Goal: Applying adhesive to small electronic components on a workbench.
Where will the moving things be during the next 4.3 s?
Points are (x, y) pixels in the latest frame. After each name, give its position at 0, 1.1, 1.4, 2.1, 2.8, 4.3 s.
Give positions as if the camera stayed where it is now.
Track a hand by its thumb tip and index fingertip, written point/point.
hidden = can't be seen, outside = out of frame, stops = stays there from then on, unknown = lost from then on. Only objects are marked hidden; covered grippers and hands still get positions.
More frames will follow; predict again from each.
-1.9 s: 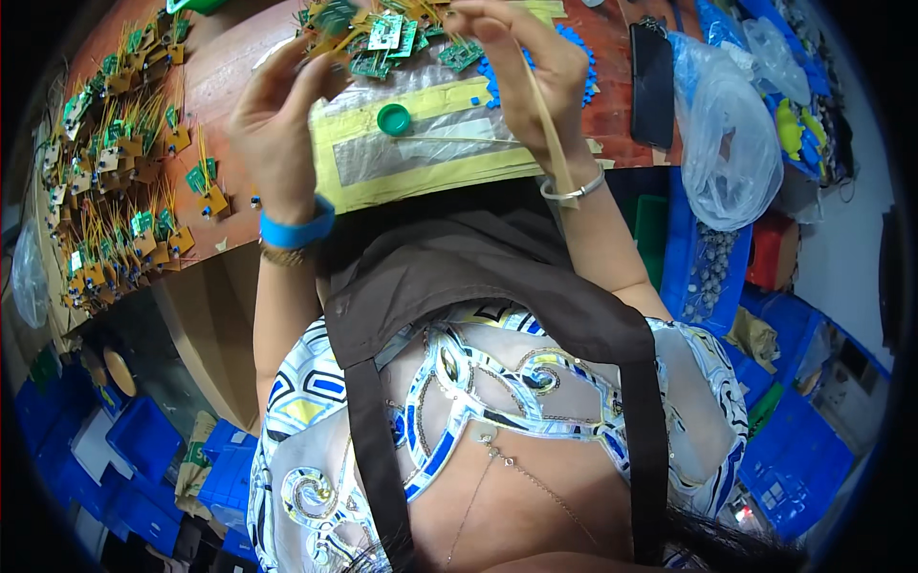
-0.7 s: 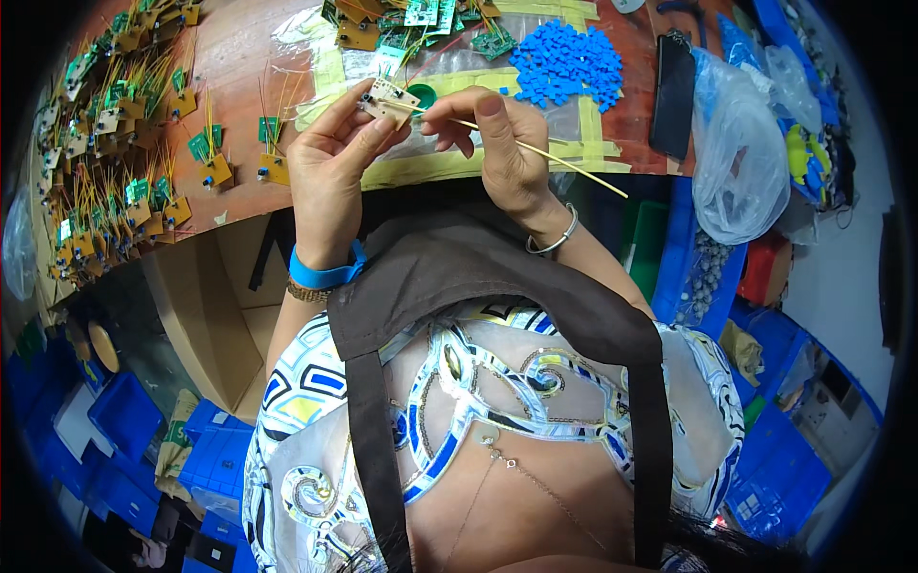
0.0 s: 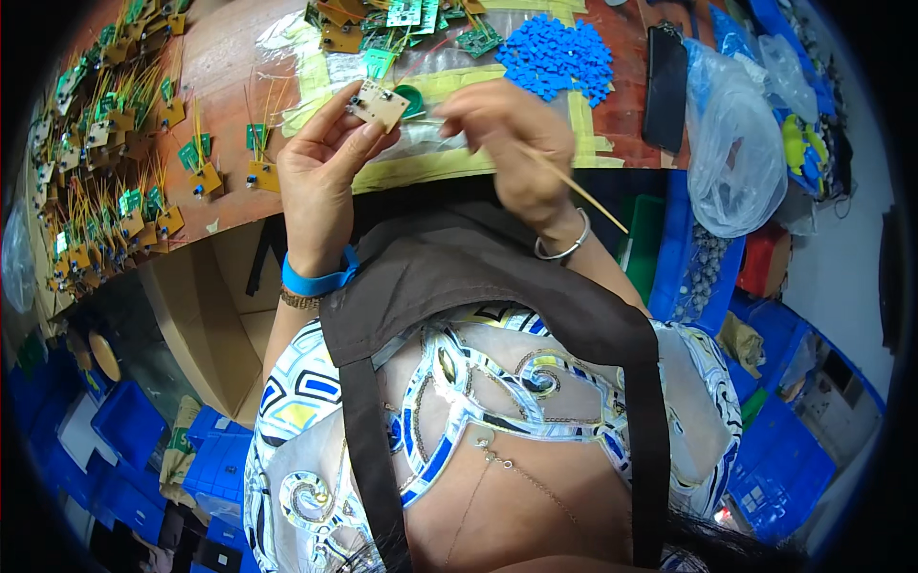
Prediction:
thin wooden stick: (552, 169) (451, 148) (453, 151) (442, 149) (531, 59) (495, 141)
brown and green wired circuit board: (377, 106) (393, 116) (393, 115) (397, 131) hidden (233, 171)
brown and green wired circuit board: hidden hidden hidden hidden (484, 21) (372, 114)
left hand: (376, 125)/(362, 84) (401, 132)/(391, 86) (403, 131)/(394, 86) (374, 115)/(386, 92) (245, 145)/(237, 124) (358, 124)/(353, 100)
right hand: (486, 107)/(450, 103) (410, 109)/(407, 95) (415, 108)/(409, 94) (401, 113)/(396, 99) (491, 22)/(506, 17) (481, 93)/(415, 125)

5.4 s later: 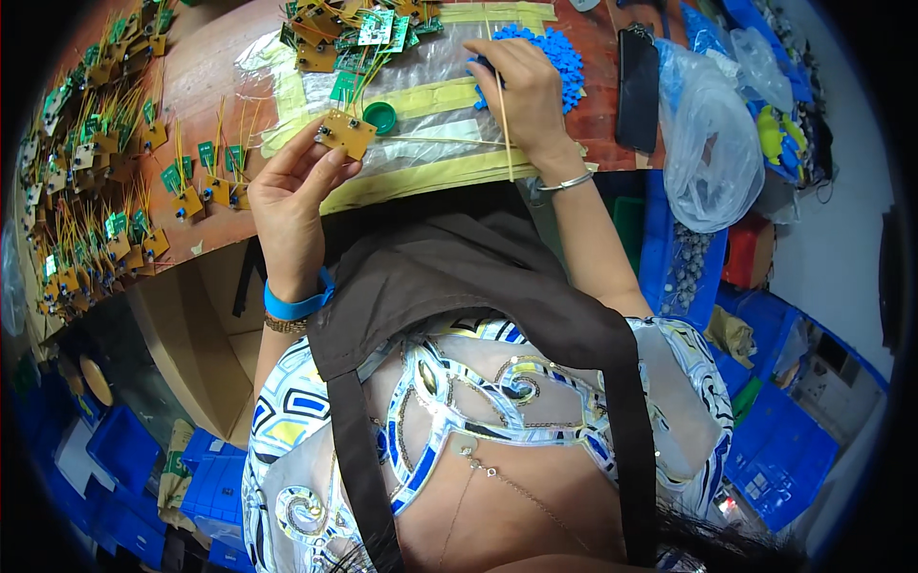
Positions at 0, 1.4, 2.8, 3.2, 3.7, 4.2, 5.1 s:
thin wooden stick: (501, 103) (425, 165) (519, 146) (557, 68) (525, 62) (562, 98) (470, 153)
brown and green wired circuit board: (346, 133) (369, 142) (321, 146) (191, 204) stops
brown and green wired circuit board: hidden hidden hidden hidden hidden (353, 35) (301, 129)
pile of small blue caps: (552, 66) (552, 66) (552, 66) (508, 68) (494, 74) stops
small blue cap: (472, 59) (365, 127) hidden hidden hidden hidden hidden
left hand: (338, 152)/(327, 117) (369, 148)/(364, 117) (288, 149)/(299, 137) (176, 208)/(179, 196) (341, 67)/(330, 42) (379, 45)/(359, 25) (293, 131)/(280, 104)
right hand: (476, 64)/(475, 49) (381, 130)/(378, 116) (465, 81)/(467, 51) (527, 47)/(540, 17) (490, 45)/(494, 17) (547, 54)/(535, 32) (430, 119)/(412, 132)

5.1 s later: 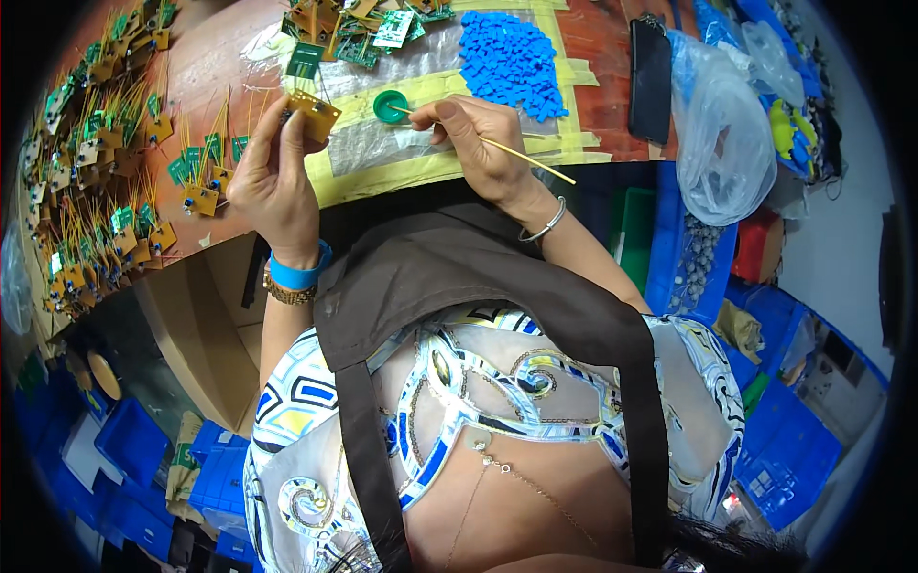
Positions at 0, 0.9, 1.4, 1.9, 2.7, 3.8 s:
thin wooden stick: (485, 140) (486, 155) (558, 119) (491, 113) (443, 145) (437, 157)
brown and green wired circuit board: (311, 116) (370, 119) (362, 119) (372, 119) (391, 119) (392, 145)
small blue cap: hidden hidden hidden (458, 87) (392, 107) hidden
left hand: (303, 118)/(290, 92) (365, 136)/(353, 102) (361, 138)/(347, 100) unknown
right hand: (444, 106)/(425, 119) (436, 125)/(405, 131) (520, 77)/(499, 70) (468, 93)/(468, 76) (410, 111)/(405, 99) (397, 125)/(389, 111)

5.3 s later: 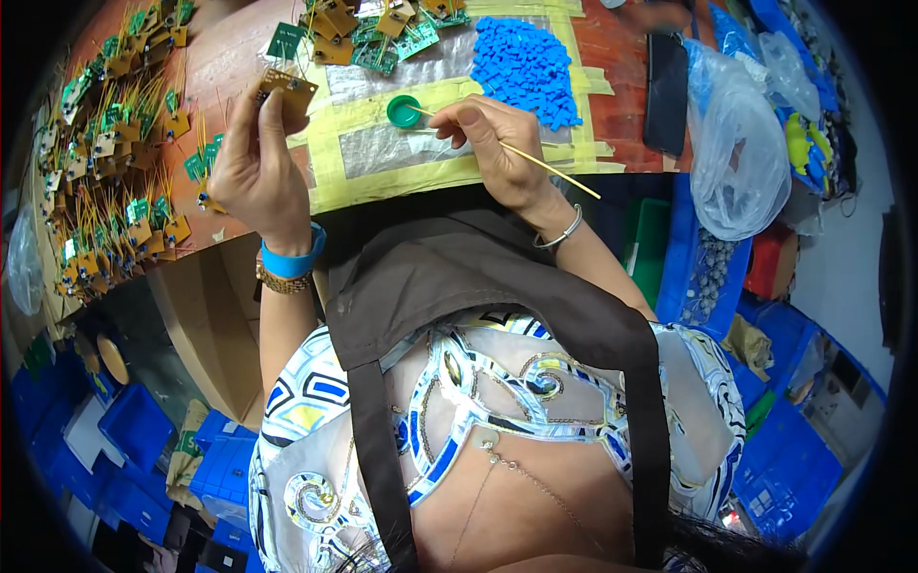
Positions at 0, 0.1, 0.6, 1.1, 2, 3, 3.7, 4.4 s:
thin wooden stick: (502, 143) (494, 143) (503, 147) (486, 158) (512, 121) (451, 152) (450, 151) (444, 158)
brown and green wired circuit board: (287, 95) (301, 107) (386, 120) (393, 119) (399, 122) (399, 136) (403, 136) (403, 149)
small blue cap: hidden hidden hidden hidden (446, 76) (398, 119) (396, 120) hidden
left hand: (274, 97)/(264, 77) (287, 111)/(278, 90) (377, 139)/(366, 104) (384, 138)/(373, 103) (384, 136)/(380, 104) (396, 138)/(397, 106) (396, 143)/(397, 111) (380, 129)/(394, 114)
right hand: (467, 110)/(441, 124) (457, 111)/(435, 125) (497, 105)/(428, 135) (441, 138)/(420, 138) (460, 81)/(458, 64) (413, 125)/(409, 104) (415, 124)/(409, 105) (407, 127)/(400, 113)

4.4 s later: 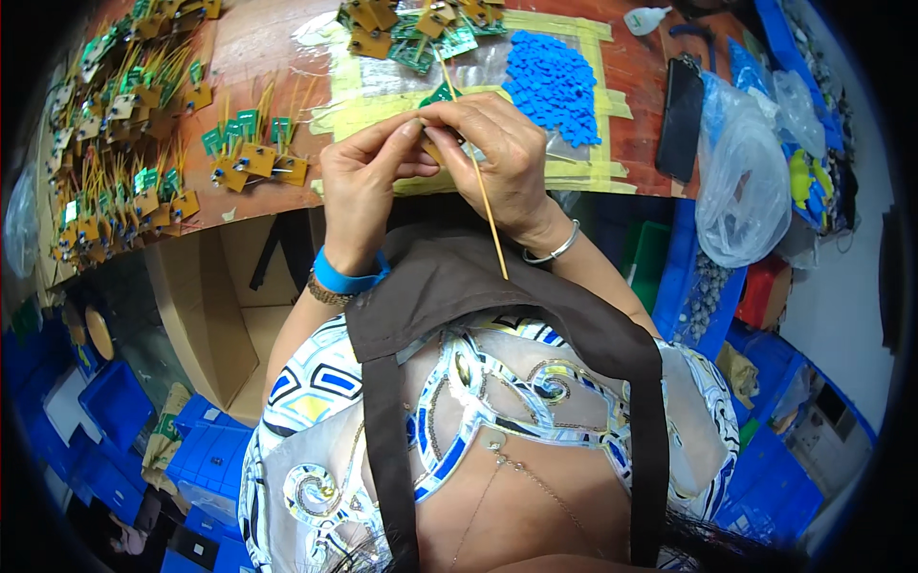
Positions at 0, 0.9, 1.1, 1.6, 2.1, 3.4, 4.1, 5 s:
thin wooden stick: (472, 160) (533, 136) (538, 137) (528, 150) (533, 143) (522, 109) (518, 102) (471, 141)
brown and green wired circuit board: (432, 148) (233, 169) stops
brown and green wired circuit board: hidden hidden hidden (334, 70) (400, 104) (388, 95) (393, 96) (429, 111)
small blue cap: hidden hidden hidden hidden hidden hidden (500, 64) (462, 84)
left hand: (411, 125)/(424, 113) (387, 76)/(400, 40) (400, 77)/(426, 45) (324, 74)/(317, 52) (395, 121)/(385, 90) (383, 115)/(369, 81) (389, 115)/(374, 81) (430, 120)/(429, 88)
right hand: (438, 126)/(435, 112) (496, 97)/(492, 79) (501, 105)/(499, 87) (495, 109)/(467, 124) (531, 107)/(465, 127) (510, 79)/(511, 64) (508, 75)/(507, 58) (448, 104)/(440, 88)

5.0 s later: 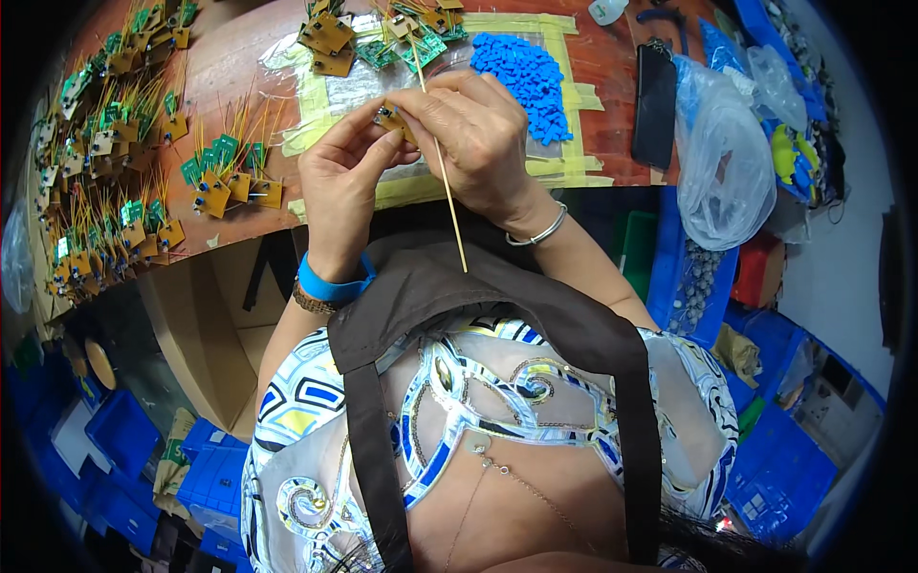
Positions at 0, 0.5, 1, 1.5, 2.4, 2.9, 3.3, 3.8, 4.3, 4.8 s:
thin wooden stick: (438, 150) (446, 147) (443, 150) (457, 145) (485, 140) (493, 147) (485, 153) (479, 148) (495, 143) (506, 145)
brown and green wired circuit board: (394, 123) (400, 129) (404, 142) (207, 186) (211, 191) hidden hidden hidden hidden hidden
brown and green wired circuit board: hidden hidden hidden hidden (322, 94) (229, 136) (209, 187) (210, 194) stops
small blue cap: (427, 93) (397, 113) hidden hidden hidden hidden hidden hidden hidden hidden
left hand: (397, 132)/(394, 100) (404, 135)/(403, 101) (384, 122)/(398, 105) (190, 190)/(190, 176) (345, 114)/(324, 83) (237, 146)/(210, 122) (211, 187)/(196, 174) (197, 214)/(137, 204) (285, 82)/(251, 53) (343, 37)/(336, 26)
right hand: (413, 115)/(401, 100) (417, 118)/(411, 99) (410, 122)/(402, 104) (418, 114)/(413, 93) (448, 99)/(440, 86) (455, 108)/(447, 95) (444, 115)/(436, 103) (444, 118)/(435, 105) (454, 135)/(443, 107) (468, 127)/(454, 106)

